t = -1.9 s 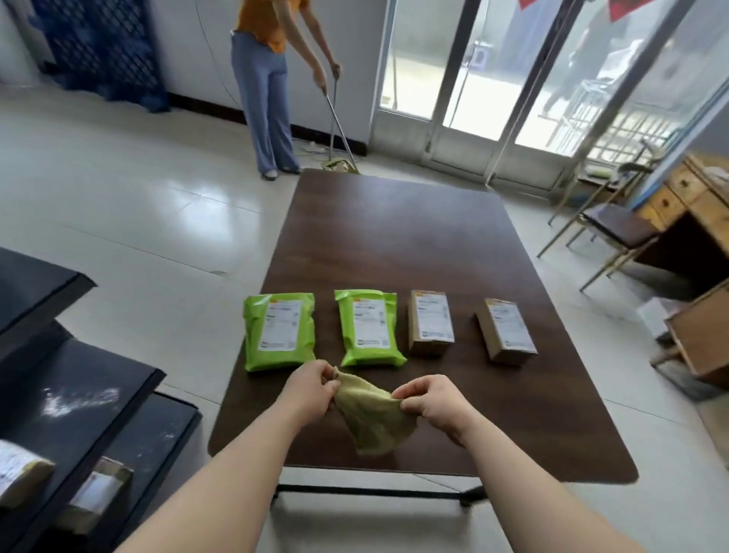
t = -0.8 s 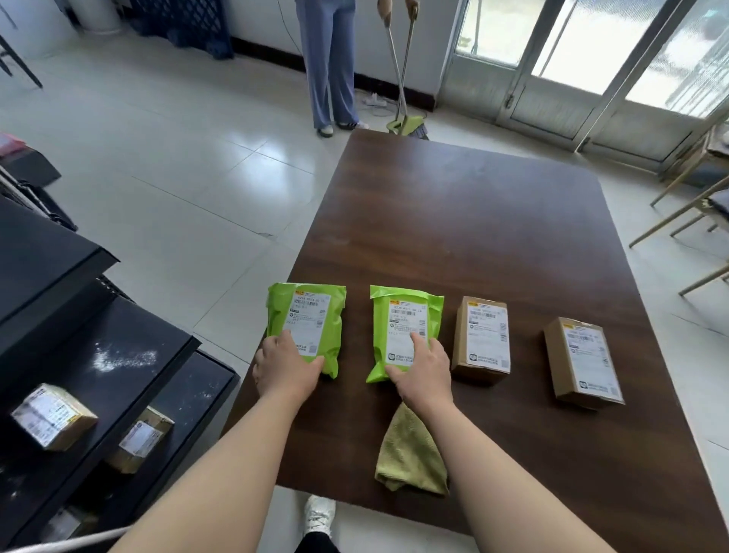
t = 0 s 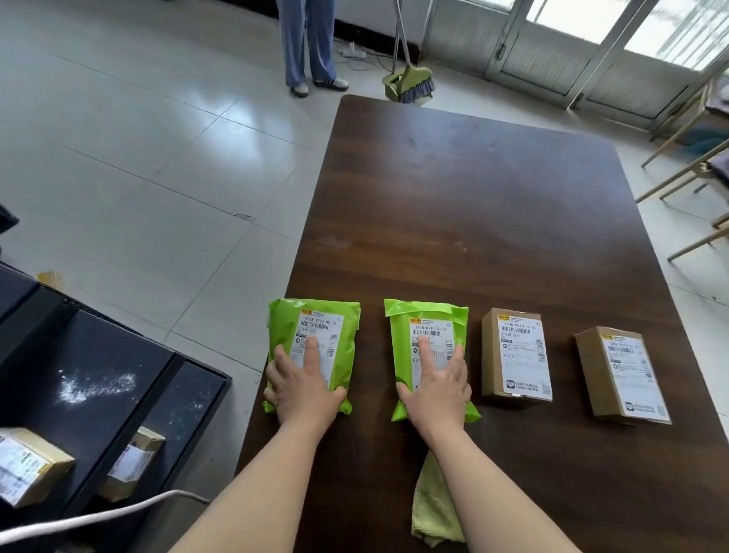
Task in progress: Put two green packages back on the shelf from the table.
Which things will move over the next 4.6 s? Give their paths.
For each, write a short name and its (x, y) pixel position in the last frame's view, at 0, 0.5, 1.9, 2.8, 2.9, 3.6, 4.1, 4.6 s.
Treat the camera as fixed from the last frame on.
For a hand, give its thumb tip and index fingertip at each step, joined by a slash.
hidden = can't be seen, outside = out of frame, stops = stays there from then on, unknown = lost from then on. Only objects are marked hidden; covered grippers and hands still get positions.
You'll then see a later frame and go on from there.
wide green mailer package: (313, 348) (289, 329) outside hidden hidden hidden hidden hidden
narrow green mailer package: (429, 351) (429, 349) outside hidden hidden hidden hidden hidden
left hand: (344, 382)/(308, 332) (322, 367)/(282, 316) unknown
right hand: (399, 378)/(426, 332) (399, 374)/(422, 327) outside unknown

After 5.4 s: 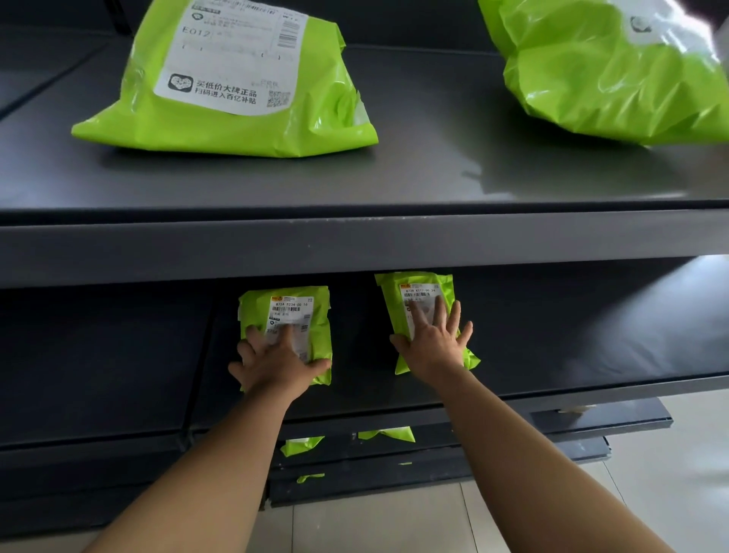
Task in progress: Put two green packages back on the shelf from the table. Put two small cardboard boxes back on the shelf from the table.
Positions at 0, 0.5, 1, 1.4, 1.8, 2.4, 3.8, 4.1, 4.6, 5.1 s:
wide green mailer package: (287, 331) (272, 326) stops
left hand: (332, 359)/(289, 324) (355, 322)/(340, 308) (567, 352)/(568, 354) outside outside outside outside outside outside outside
right hand: (393, 332)/(412, 296) (453, 334)/(464, 306) (704, 411)/(693, 390) outside outside unknown

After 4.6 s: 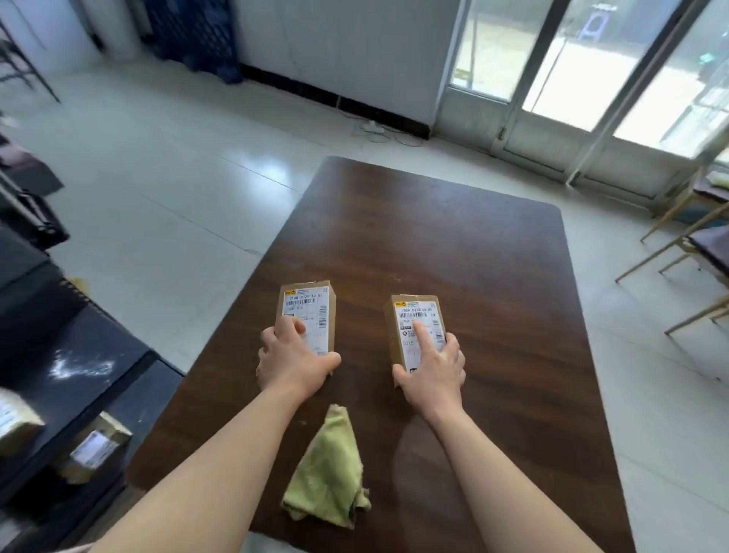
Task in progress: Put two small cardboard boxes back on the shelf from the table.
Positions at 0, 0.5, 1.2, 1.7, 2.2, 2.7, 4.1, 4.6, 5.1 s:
small cardboard box with label: (306, 323) outside outside outside outside outside outside stops
small cardboard box with label: (417, 334) (195, 320) outside outside outside outside outside stops
left hand: (335, 354)/(299, 330) (39, 415)/outside outside outside outside outside outside outside unknown
right hand: (395, 363)/(419, 319) (154, 374)/(175, 310) outside outside outside outside outside outside outside

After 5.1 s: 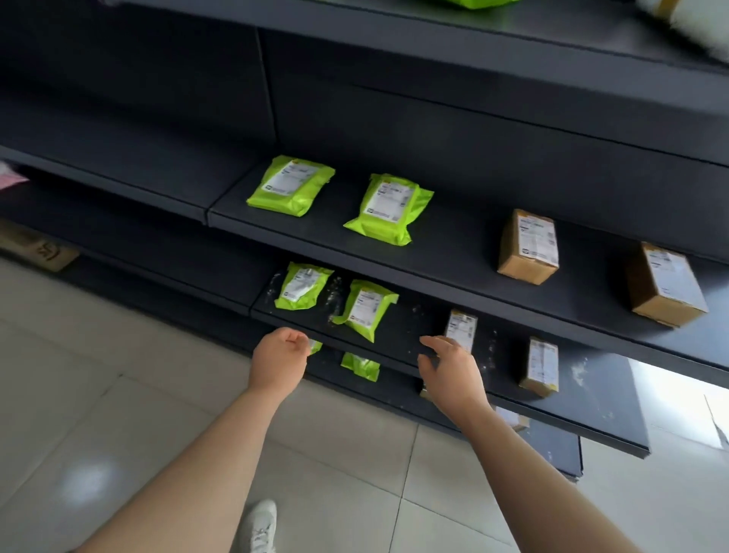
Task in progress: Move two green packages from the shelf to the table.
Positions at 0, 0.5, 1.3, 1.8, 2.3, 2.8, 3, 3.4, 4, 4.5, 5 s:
crumpled green mailer package: (302, 286) (302, 286) (302, 286) (297, 282) (299, 291) (315, 307) (338, 320) (443, 377) outside outside outside
green mailer package: (366, 308) (366, 308) (366, 308) (361, 303) (352, 308) (370, 335) (396, 359) (521, 464) outside outside outside
left hand: (300, 336)/(309, 343) (263, 300)/(264, 297) (306, 299)/(296, 277) (288, 296)/(291, 279) (285, 306)/(288, 293) (304, 322)/(306, 308) (331, 334)/(332, 321) (423, 365)/(425, 363) outside outside outside
right hand: (422, 355)/(420, 337) (337, 321)/(343, 311) (344, 312)/(357, 296) (343, 313)/(362, 294) (340, 320)/(355, 299) (349, 350)/(377, 330) (371, 372)/(405, 355) (473, 465)/(534, 456) outside outside outside

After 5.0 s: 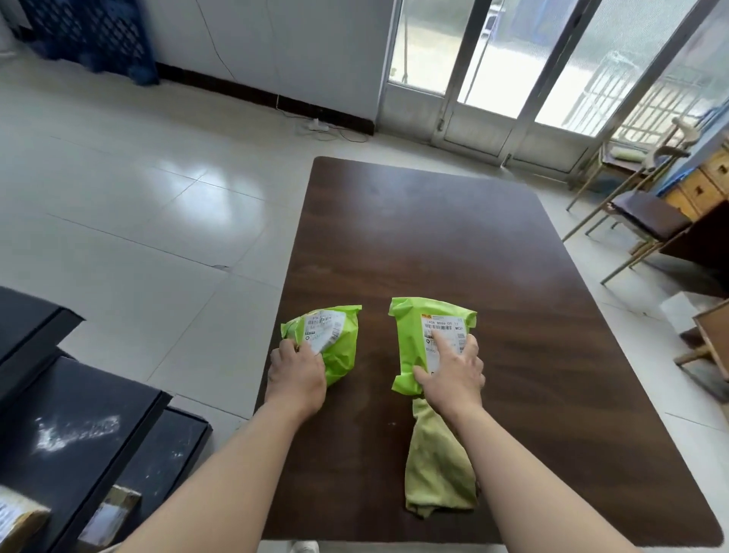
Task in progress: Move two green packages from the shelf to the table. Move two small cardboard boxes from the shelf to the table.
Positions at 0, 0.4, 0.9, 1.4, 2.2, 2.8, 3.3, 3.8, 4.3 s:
crumpled green mailer package: (325, 339) (335, 325) stops
slim cardboard box with label: (18, 519) (18, 519) (18, 519) (18, 519) (18, 519) (18, 519) (18, 519) outside outside
left hand: (315, 350)/(306, 352) (325, 344)/(318, 335) (329, 349)/(312, 327) (274, 390)/(272, 383) outside outside outside outside outside
right hand: (414, 364)/(436, 329) (409, 354)/(428, 323) (404, 356)/(427, 323) (358, 358)/(357, 320) outside outside outside outside outside

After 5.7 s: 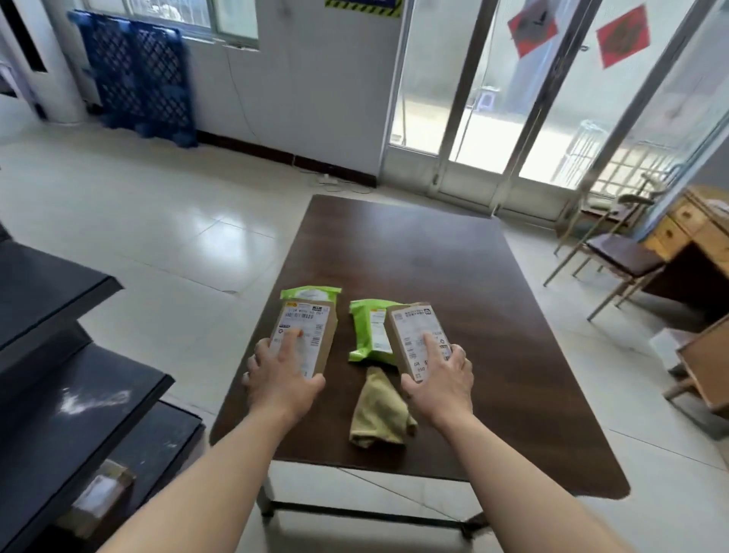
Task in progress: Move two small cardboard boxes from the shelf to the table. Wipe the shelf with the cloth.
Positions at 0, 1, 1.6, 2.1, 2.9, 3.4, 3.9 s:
olive green cloth: (380, 410) (380, 410) (380, 410) (380, 410) (383, 403) (293, 395) outside
slim cardboard box with label: (302, 339) (454, 324) (455, 327) (456, 333) (456, 333) (456, 333) hidden
slim cardboard box with label: (418, 341) (527, 341) (520, 341) (524, 347) (524, 347) (524, 347) hidden
left hand: (320, 371)/(296, 327) (471, 342)/(454, 314) (479, 345)/(453, 319) (411, 339)/(407, 336) (362, 402)/(359, 408) (274, 373)/(268, 380) outside
right hand: (402, 370)/(429, 330) (516, 355)/(538, 335) (504, 357)/(529, 335) (475, 349)/(475, 335) (409, 395)/(403, 390) (323, 388)/(317, 392) (60, 463)/(59, 488)

